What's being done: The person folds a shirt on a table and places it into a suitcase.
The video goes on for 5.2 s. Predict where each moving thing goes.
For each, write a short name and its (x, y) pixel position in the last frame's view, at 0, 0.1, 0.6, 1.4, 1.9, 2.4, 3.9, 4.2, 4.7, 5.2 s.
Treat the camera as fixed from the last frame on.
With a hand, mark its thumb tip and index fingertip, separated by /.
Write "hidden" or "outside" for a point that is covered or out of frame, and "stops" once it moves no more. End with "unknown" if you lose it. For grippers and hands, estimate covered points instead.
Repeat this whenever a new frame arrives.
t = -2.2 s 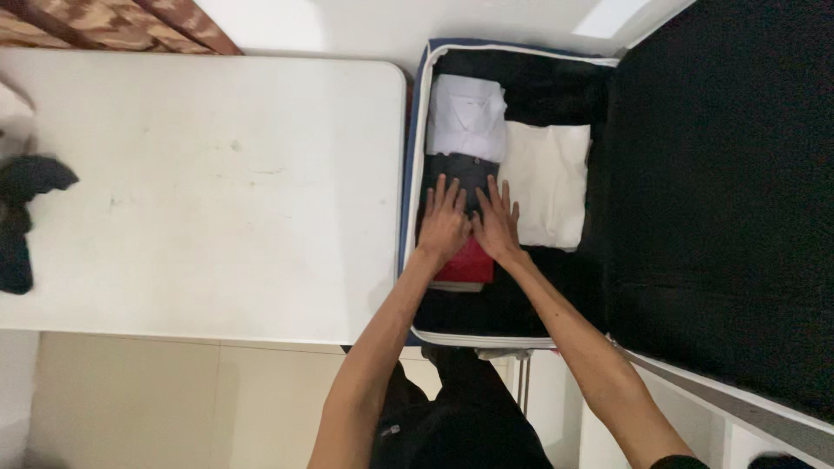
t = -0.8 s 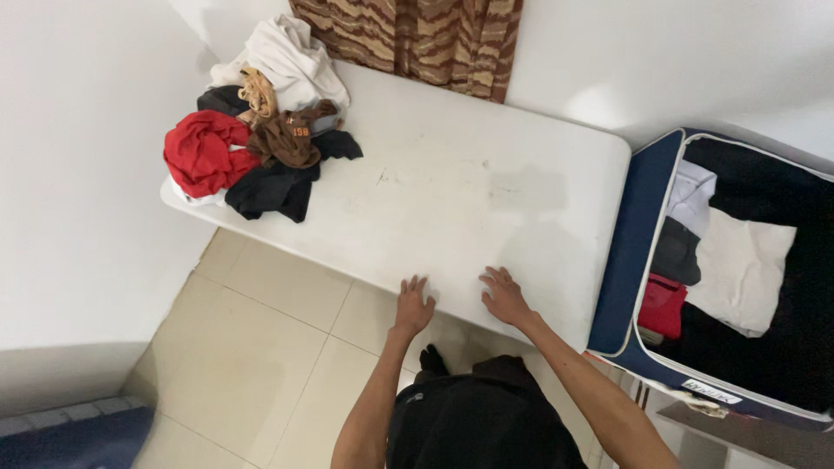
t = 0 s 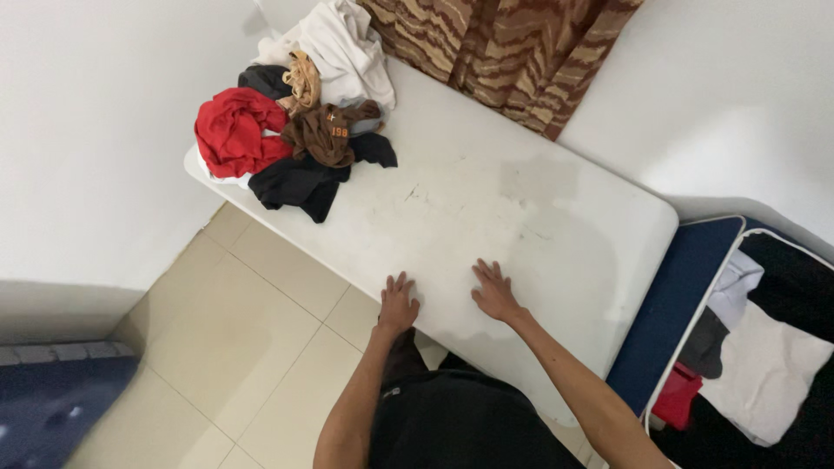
brown T-shirt with grey sleeves: (325, 134) (325, 134) (325, 134) (340, 149) (398, 200) (441, 240) (530, 248) (520, 252) (487, 265) (501, 261)
left hand: (416, 301)/(411, 280) (410, 293)/(405, 272) (354, 193)/(350, 177) (375, 193)/(374, 181) (436, 240)/(431, 212) (441, 263)/(438, 241) (443, 239)/(435, 235) (425, 252)/(421, 241) (500, 296)/(511, 272) (490, 258)/(500, 246)
right hand: (473, 293)/(475, 267) (469, 287)/(471, 261) (420, 225)/(423, 205) (393, 196)/(398, 161) (454, 227)/(458, 218) (501, 254)/(512, 253) (581, 272)/(590, 264) (570, 282)/(580, 276) (533, 276)/(535, 275) (567, 267)/(562, 270)

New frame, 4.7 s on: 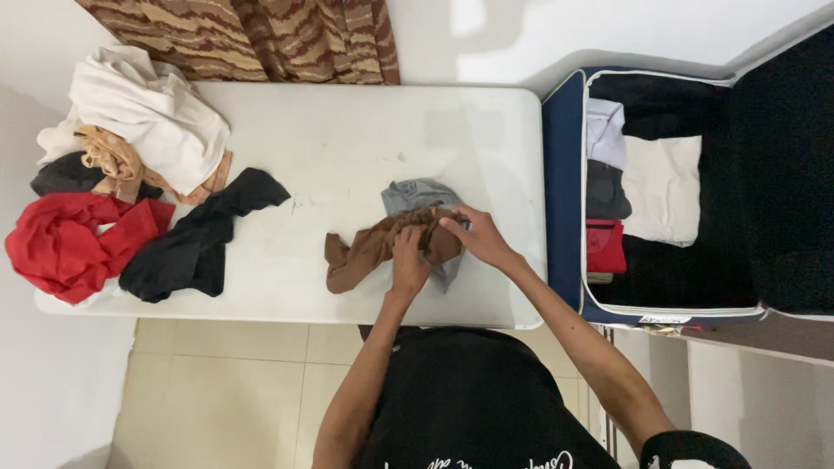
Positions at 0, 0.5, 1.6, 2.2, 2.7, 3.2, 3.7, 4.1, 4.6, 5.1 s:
brown T-shirt with grey sleeves: (397, 238) (406, 228) (404, 232) (397, 188) (395, 192) (410, 203) (421, 226) (430, 181) (417, 44) (401, 169)
left hand: (429, 255)/(425, 230) (395, 231)/(398, 215) (346, 228)/(335, 237) (363, 234)/(339, 212) (351, 243)/(340, 243) (317, 245)/(323, 236) (329, 266)/(337, 257) (330, 178)/(334, 171) (268, 70)/(275, 53) (318, 221)/(318, 221)
right hand: (441, 223)/(445, 220) (465, 196)/(464, 201) (472, 190)/(471, 200) (474, 190)/(482, 182) (473, 214)/(483, 200) (502, 208)/(495, 204) (515, 205)/(508, 197) (533, 150)/(518, 141) (561, 19)/(543, 1) (507, 185)/(504, 187)

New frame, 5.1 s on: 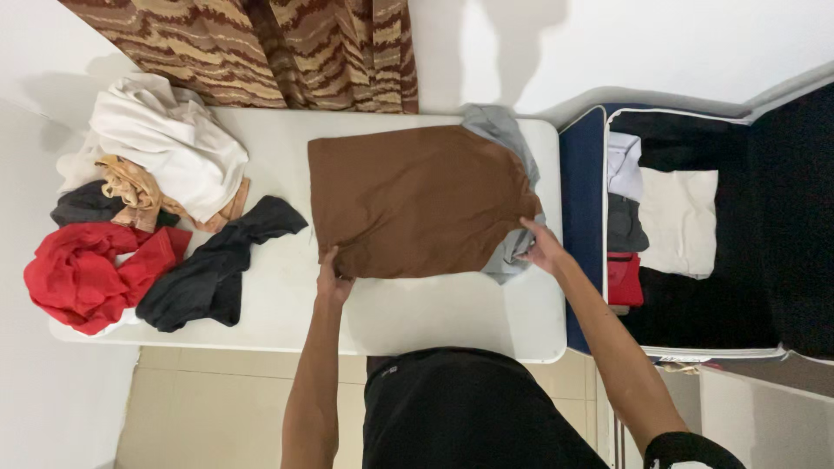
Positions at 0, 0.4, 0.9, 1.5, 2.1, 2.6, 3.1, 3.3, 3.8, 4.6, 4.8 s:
brown T-shirt with grey sleeves: (420, 199) (420, 205) (409, 232) (401, 229) (406, 248) stops
left hand: (335, 249)/(333, 248) (310, 266)/(311, 265) (303, 305)/(298, 310) (311, 320)/(308, 317) (298, 327)/(290, 322) (299, 326)/(290, 322) (294, 330)/(287, 327) (295, 331)/(294, 329) (289, 329)/(283, 329) (284, 328)/(281, 329) (288, 320)/(280, 326)
right hand: (526, 220)/(522, 220) (538, 224)/(532, 223) (533, 255)/(527, 255) (516, 292)/(516, 299) (519, 323)/(524, 324) (514, 342)/(513, 348) (528, 337)/(535, 339) (520, 325)/(533, 324) (535, 332)/(541, 330) (541, 281)/(554, 280) (528, 280)/(540, 265)

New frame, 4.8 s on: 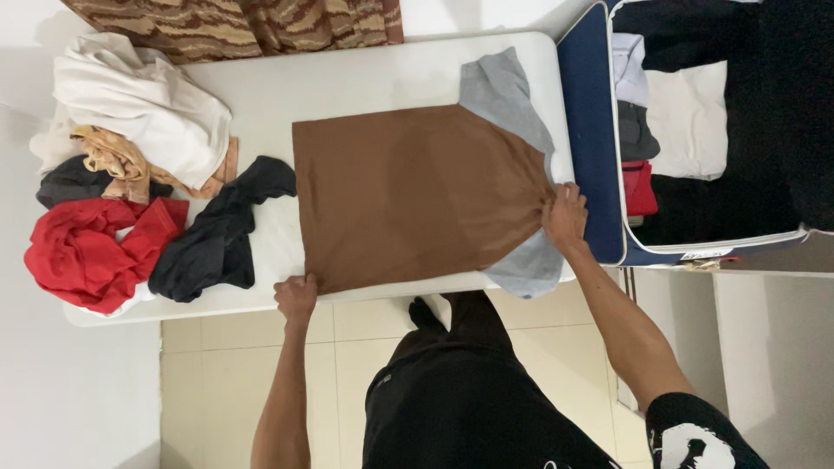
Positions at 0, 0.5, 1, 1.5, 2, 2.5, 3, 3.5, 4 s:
left hand: (312, 276)/(304, 283) (314, 260)/(303, 261) (304, 226)/(299, 227) (310, 161)/(292, 161) (307, 135)/(299, 140) (294, 134)/(295, 137) (391, 97)/(388, 91) (481, 94)/(472, 93) (474, 78)/(473, 71)
right hand: (548, 202)/(559, 186) (539, 184)/(547, 173) (535, 156)/(546, 140) (522, 90)/(527, 82) (515, 61)/(523, 66) (538, 57)/(539, 62) (516, 78)/(533, 66) (529, 72)/(529, 59) (525, 69)/(524, 51)

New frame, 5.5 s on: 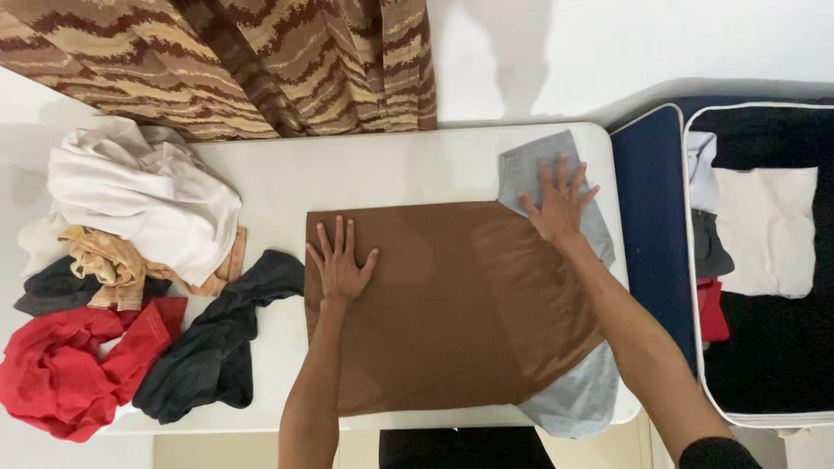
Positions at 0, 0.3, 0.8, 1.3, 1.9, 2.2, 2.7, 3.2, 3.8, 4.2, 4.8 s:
brown T-shirt with grey sleeves: (456, 306) (453, 298) (445, 289) (442, 291) (449, 292) (452, 291) (453, 289) (456, 283) (451, 287) (459, 288) (458, 286)
left hand: (375, 252)/(348, 219) (375, 245)/(346, 213) (395, 264)/(368, 236) (376, 358)/(355, 330) (434, 381)/(423, 349) (389, 396)/(379, 368) (385, 418)/(371, 396) (482, 420)/(477, 398) (538, 380)/(534, 369) (541, 385)/(530, 385) (471, 418)/(464, 411)
right hand: (519, 196)/(544, 164) (510, 180)/(541, 146) (477, 212)/(496, 182) (537, 327)/(548, 294) (513, 359)/(521, 335) (577, 373)/(576, 351) (587, 401)/(597, 384) (598, 389)/(591, 385) (599, 383)/(601, 391) (606, 386)/(603, 386) (602, 401)/(595, 401)

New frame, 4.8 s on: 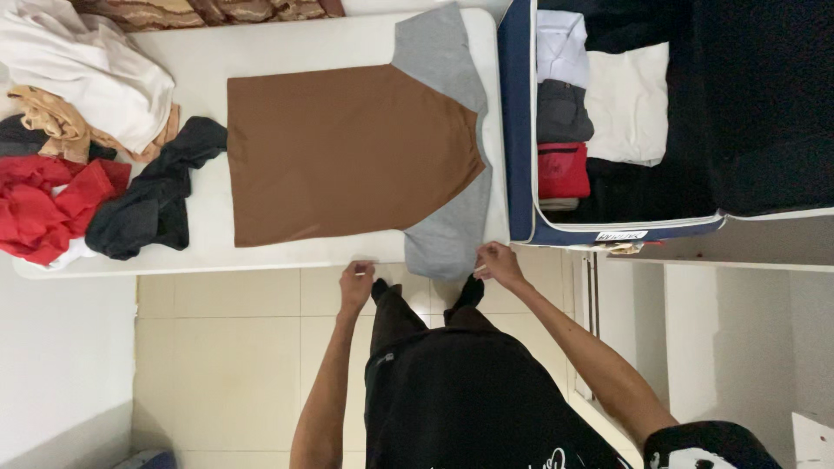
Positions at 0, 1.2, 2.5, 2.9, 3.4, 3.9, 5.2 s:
brown T-shirt with grey sleeves: (357, 154) (345, 160) (348, 166) (350, 169) (351, 175) (352, 167) (357, 184)
left hand: (371, 266)/(369, 264) (230, 250)/(225, 243) (230, 250)/(229, 246) (237, 263)/(235, 250) (233, 260)/(236, 253) (226, 221)/(229, 216) (234, 239)/(234, 236)
right hand: (480, 249)/(478, 253) (474, 228)/(475, 211) (478, 233)/(479, 220) (467, 244)/(472, 224) (473, 252)/(476, 242) (490, 191)/(491, 188) (470, 227)/(479, 218)

